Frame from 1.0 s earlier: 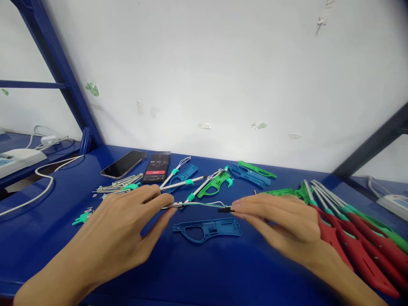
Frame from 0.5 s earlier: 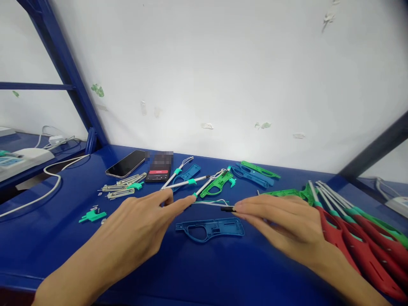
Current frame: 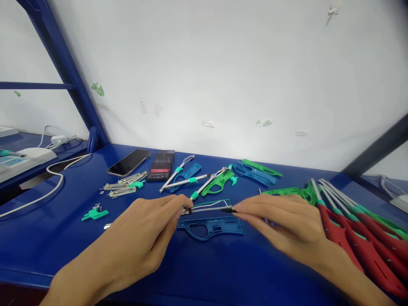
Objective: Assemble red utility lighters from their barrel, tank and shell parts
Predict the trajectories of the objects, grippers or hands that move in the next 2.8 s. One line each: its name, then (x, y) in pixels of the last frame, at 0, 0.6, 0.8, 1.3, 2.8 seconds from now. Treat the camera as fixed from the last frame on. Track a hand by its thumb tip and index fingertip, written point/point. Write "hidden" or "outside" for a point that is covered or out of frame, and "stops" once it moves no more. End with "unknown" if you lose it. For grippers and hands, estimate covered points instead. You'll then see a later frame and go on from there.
metal lighter barrel with teal collar and white tubes: (189, 209) (198, 208) (192, 210) (196, 210) (194, 203)
left hand: (177, 213)/(192, 213) (183, 219)/(200, 218) (181, 220)/(196, 221) (182, 222)/(190, 230) (183, 212)/(200, 197)

